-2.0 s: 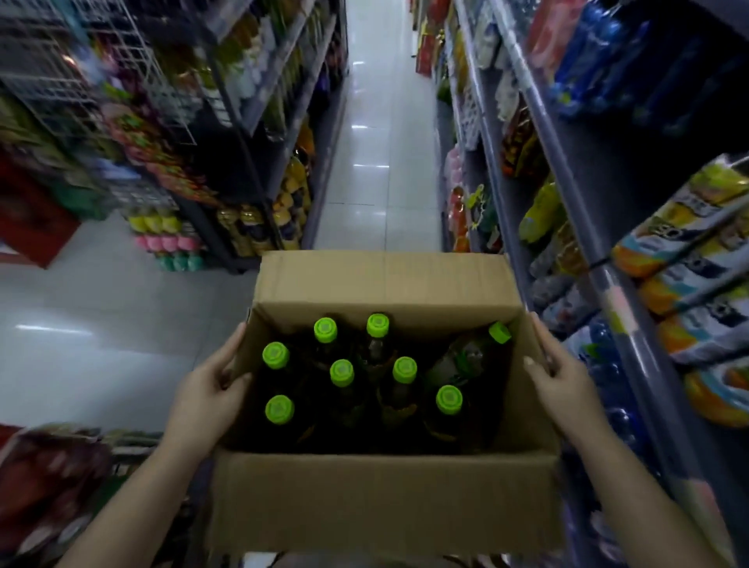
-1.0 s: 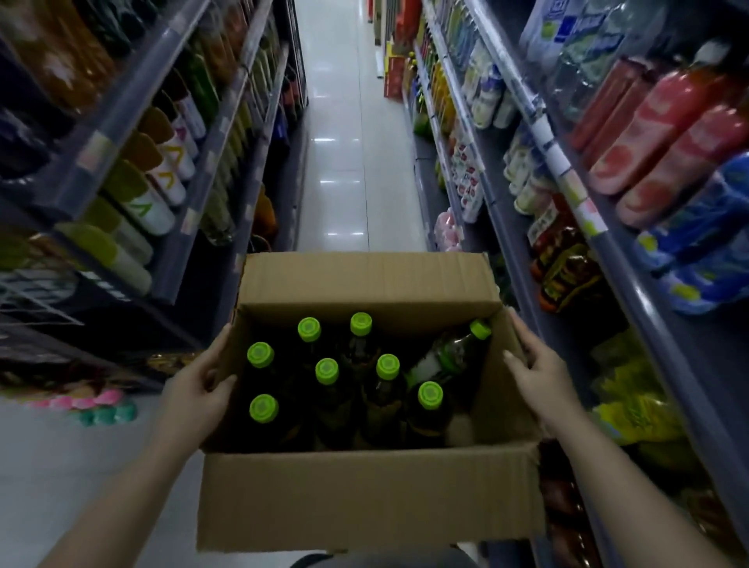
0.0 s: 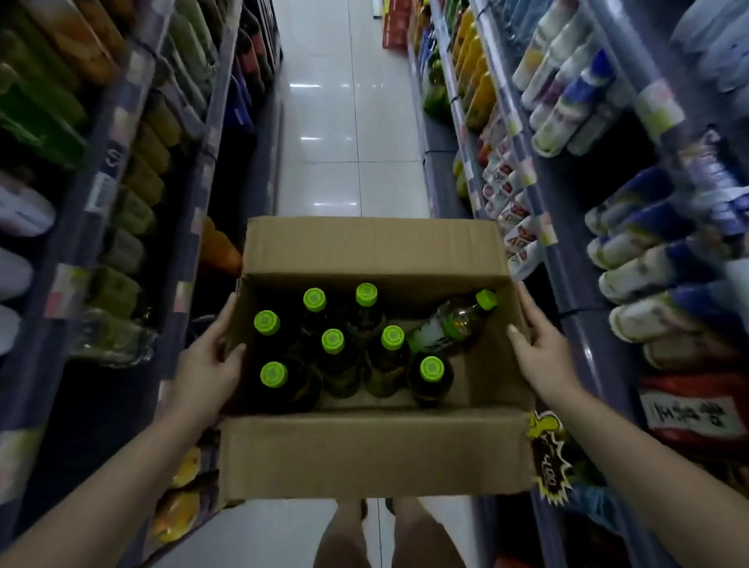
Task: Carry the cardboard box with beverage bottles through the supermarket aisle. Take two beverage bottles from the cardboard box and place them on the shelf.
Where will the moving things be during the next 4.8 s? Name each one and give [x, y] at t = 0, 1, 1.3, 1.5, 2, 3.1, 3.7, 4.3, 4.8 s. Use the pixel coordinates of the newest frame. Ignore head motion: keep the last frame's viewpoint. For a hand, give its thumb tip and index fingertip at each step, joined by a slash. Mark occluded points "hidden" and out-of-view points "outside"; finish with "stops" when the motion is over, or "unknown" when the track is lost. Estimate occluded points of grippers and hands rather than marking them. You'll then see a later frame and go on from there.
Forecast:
green tea bottle with green cap: [429, 379] [429, 379] [429, 379] [429, 379] [429, 379] [388, 392] [407, 347] [603, 390] outside
green tea bottle with green cap: [448, 324] [448, 324] [448, 324] [448, 324] [448, 324] [423, 366] [466, 348] [695, 534] outside
left hand: [243, 343]/[235, 292] [315, 354]/[314, 331] [314, 363]/[312, 343] [315, 360]/[313, 345] [384, 379]/[386, 368] [399, 373]/[398, 362] [431, 316]/[426, 296] outside unknown
right hand: [508, 326]/[519, 280] [428, 350]/[431, 328] [428, 357]/[432, 339] [426, 359]/[433, 345] [414, 364]/[421, 355] [408, 353]/[420, 338] [459, 323]/[476, 303] outside unknown

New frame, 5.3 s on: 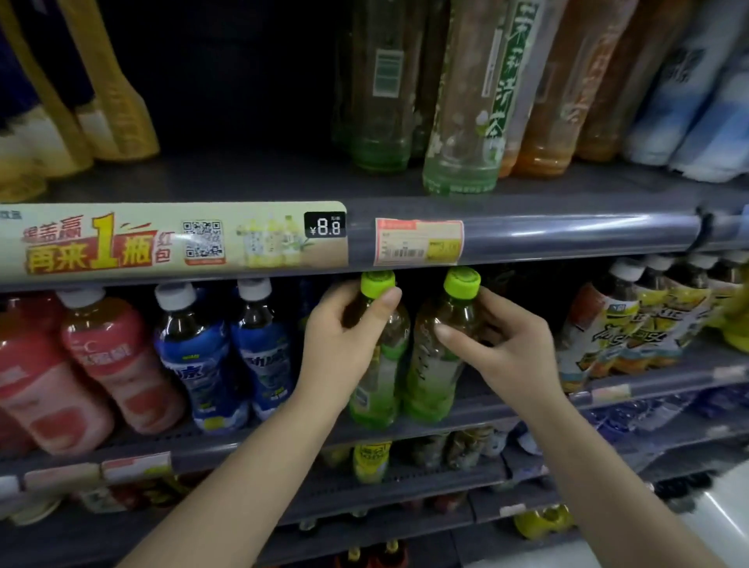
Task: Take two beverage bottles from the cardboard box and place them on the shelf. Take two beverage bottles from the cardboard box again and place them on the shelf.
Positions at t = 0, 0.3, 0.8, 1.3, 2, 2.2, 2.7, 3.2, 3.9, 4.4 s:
green tea bottle with green cap: [377, 351] [368, 333] [369, 333] [366, 331] [353, 308] [353, 303] [349, 301] [347, 298] [278, 332] hidden
green tea bottle with green cap: [441, 348] [416, 332] [415, 332] [418, 332] [391, 306] [389, 301] [390, 300] [389, 298] [317, 330] hidden
left hand: [395, 288]/[395, 276] [378, 268]/[380, 265] [362, 276]/[370, 262] [389, 310]/[355, 265] [357, 268]/[330, 251] [355, 264]/[331, 245] [358, 285]/[325, 257] [352, 293]/[322, 265] [164, 522]/[171, 482] outside
right hand: [438, 326]/[444, 289] [406, 310]/[420, 283] [407, 314]/[413, 278] [402, 317]/[419, 273] [375, 270]/[399, 243] [373, 267]/[399, 237] [373, 279]/[399, 247] [377, 287]/[402, 254] [207, 495]/[206, 449] outside

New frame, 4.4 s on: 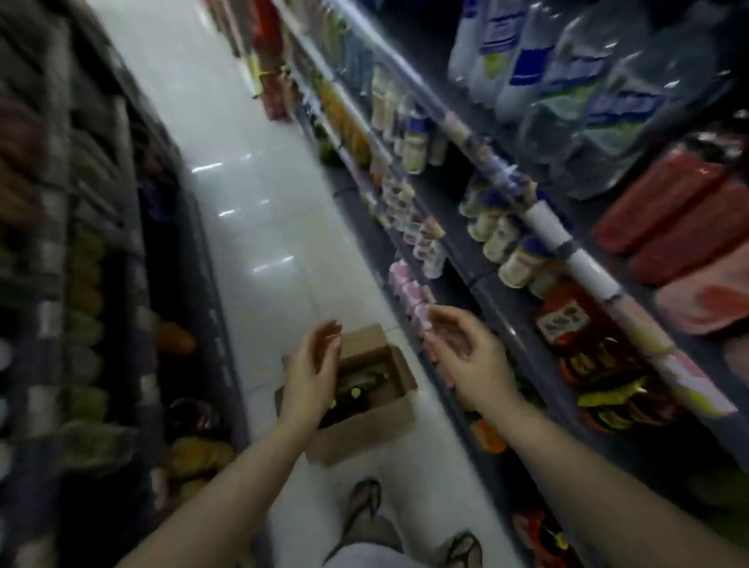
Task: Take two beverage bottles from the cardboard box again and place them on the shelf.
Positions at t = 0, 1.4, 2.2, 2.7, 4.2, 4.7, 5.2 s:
green tea bottle with green cap: hidden [336, 409] [344, 333] [500, 354] outside outside outside
green tea bottle with green cap: hidden [358, 400] [384, 327] [600, 413] outside outside outside
left hand: [338, 340]/[341, 325] [344, 409]/[327, 395] [352, 325]/[348, 315] [552, 329]/[545, 321] unknown
right hand: [425, 333]/[425, 312] [348, 406]/[353, 384] [380, 320]/[383, 306] [665, 385]/[637, 365] unknown

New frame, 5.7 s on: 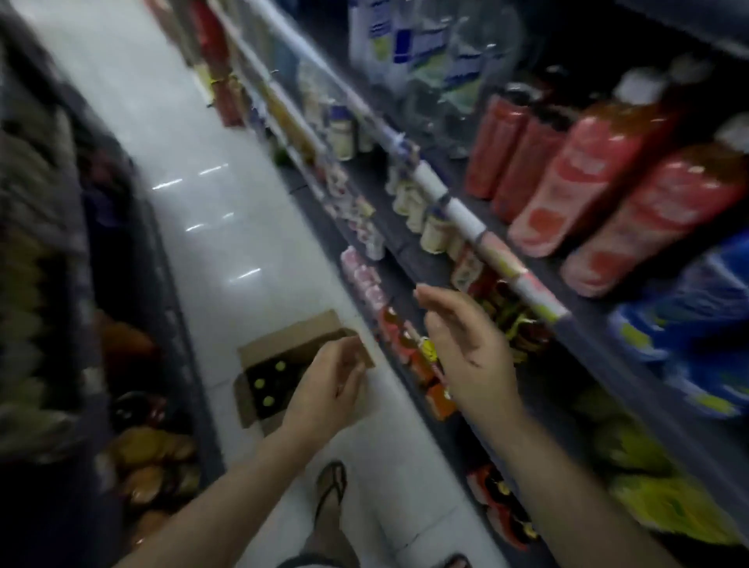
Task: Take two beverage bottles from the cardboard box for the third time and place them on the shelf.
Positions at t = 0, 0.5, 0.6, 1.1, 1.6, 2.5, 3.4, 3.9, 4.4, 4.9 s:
green tea bottle with green cap: [269, 399] [269, 399] [269, 399] [269, 399] [272, 401] [244, 333] [574, 447] outside hidden outside
green tea bottle with green cap: [282, 369] [282, 369] [282, 369] [282, 369] [284, 370] [270, 310] outside hidden hidden hidden
left hand: [362, 365]/[365, 349] [228, 352]/[226, 340] [233, 354]/[231, 345] [267, 382]/[262, 376] [281, 397]/[261, 395] [248, 327]/[243, 321] [713, 424]/[697, 408] unknown
right hand: [428, 311]/[413, 289] [234, 302]/[233, 291] [237, 301]/[238, 295] [272, 345]/[270, 339] [277, 375]/[284, 362] [275, 311]/[271, 296] outside unknown

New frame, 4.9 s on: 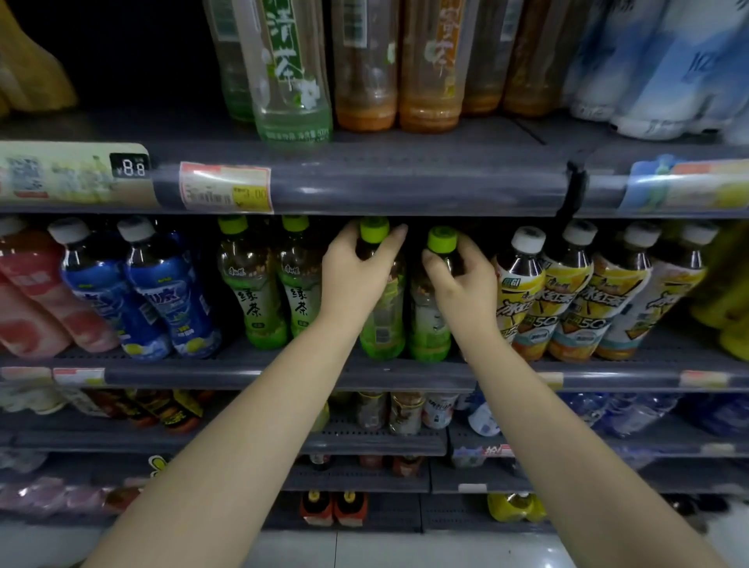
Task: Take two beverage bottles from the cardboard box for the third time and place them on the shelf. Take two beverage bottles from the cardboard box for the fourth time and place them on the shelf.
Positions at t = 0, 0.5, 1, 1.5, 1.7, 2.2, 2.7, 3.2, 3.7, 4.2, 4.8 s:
green tea bottle with green cap: [380, 290] [379, 287] [374, 281] [373, 276] [375, 272] [370, 249] [369, 248] [367, 261] [367, 261] hidden hidden
green tea bottle with green cap: [434, 296] [428, 294] [419, 289] [422, 283] [424, 279] [413, 253] [412, 251] [410, 263] [410, 263] hidden hidden
left hand: [405, 225]/[396, 214] [408, 244]/[392, 219] [399, 274]/[364, 223] [379, 314]/[353, 272] [380, 312]/[359, 282] [373, 281]/[353, 262] [374, 277]/[356, 258] [382, 289]/[350, 264] [236, 419]/[235, 398] outside outside
right hand: [427, 253]/[429, 237] [428, 247]/[427, 232] [426, 243]/[426, 226] [401, 293]/[444, 273] [404, 315]/[432, 295] [397, 283]/[423, 268] [397, 281]/[421, 264] [397, 294]/[424, 279] [257, 366]/[247, 363] outside outside

